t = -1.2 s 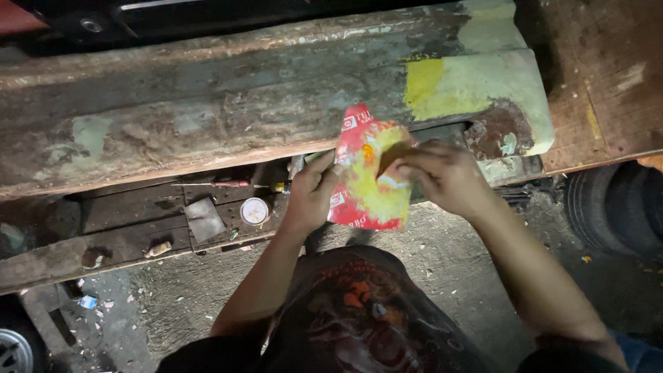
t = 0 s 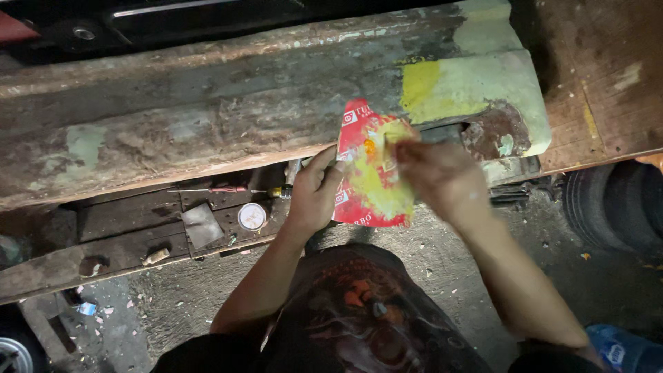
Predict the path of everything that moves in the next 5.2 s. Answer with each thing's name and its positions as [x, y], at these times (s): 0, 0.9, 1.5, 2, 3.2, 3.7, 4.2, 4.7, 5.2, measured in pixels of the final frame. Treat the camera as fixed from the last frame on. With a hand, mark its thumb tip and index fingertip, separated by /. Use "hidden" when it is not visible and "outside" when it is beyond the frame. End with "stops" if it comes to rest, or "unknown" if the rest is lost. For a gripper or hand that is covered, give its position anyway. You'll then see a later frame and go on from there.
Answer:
red mixing board smeared with yellow putty: [374, 169] [371, 182] [368, 180] [364, 175] [376, 163] [369, 139] [379, 174] [380, 196] [380, 168]
small pinkish putty spreader: [392, 152] [437, 141] [408, 143] [389, 170] [456, 148] [466, 150] [486, 140] [447, 133] [444, 180]
left hand: [342, 167]/[349, 149] [334, 182]/[339, 164] [333, 178]/[340, 160] [332, 171]/[335, 152] [338, 162]/[348, 151] [341, 160]/[344, 143] [339, 165]/[350, 158] [349, 162]/[353, 159] [334, 160]/[344, 155]
right hand: [399, 160]/[398, 160] [456, 130]/[457, 132] [423, 134]/[426, 128] [402, 163]/[394, 158] [453, 158]/[450, 145] [460, 158]/[455, 152] [483, 152]/[481, 143] [447, 148]/[444, 138] [448, 189]/[452, 179]

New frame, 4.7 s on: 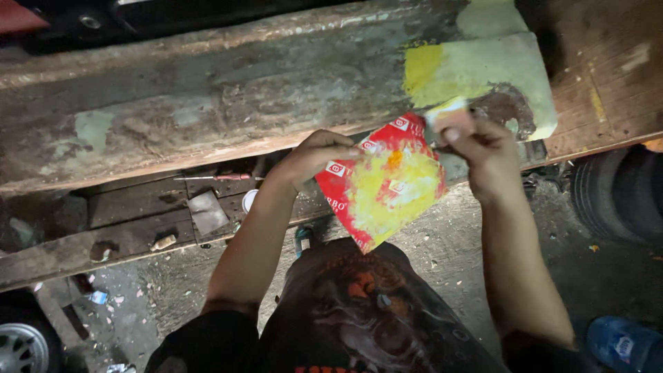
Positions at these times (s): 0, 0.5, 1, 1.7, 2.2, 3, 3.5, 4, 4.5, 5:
red mixing board smeared with yellow putty: [383, 183] [383, 156] [395, 148] [394, 142] [402, 127] [382, 133] [380, 136] [379, 132] [378, 137] [367, 128]
small pinkish putty spreader: [451, 118] [447, 165] [438, 154] [442, 165] [454, 167] [457, 128] [436, 145] [438, 147] [437, 151] [431, 149]
left hand: [352, 150]/[356, 147] [337, 148]/[347, 144] [346, 154]/[355, 149] [349, 146]/[365, 142] [347, 140]/[352, 134] [342, 136]/[352, 123] [340, 136]/[351, 124] [339, 134]/[351, 125] [342, 136]/[350, 129] [334, 133]/[343, 126]
right hand: [450, 133]/[447, 123] [451, 174]/[455, 164] [447, 162]/[444, 147] [448, 168]/[447, 157] [442, 180]/[431, 178] [463, 130]/[458, 125] [440, 148]/[440, 141] [444, 147]/[443, 146] [442, 150]/[437, 147] [437, 144]/[431, 146]

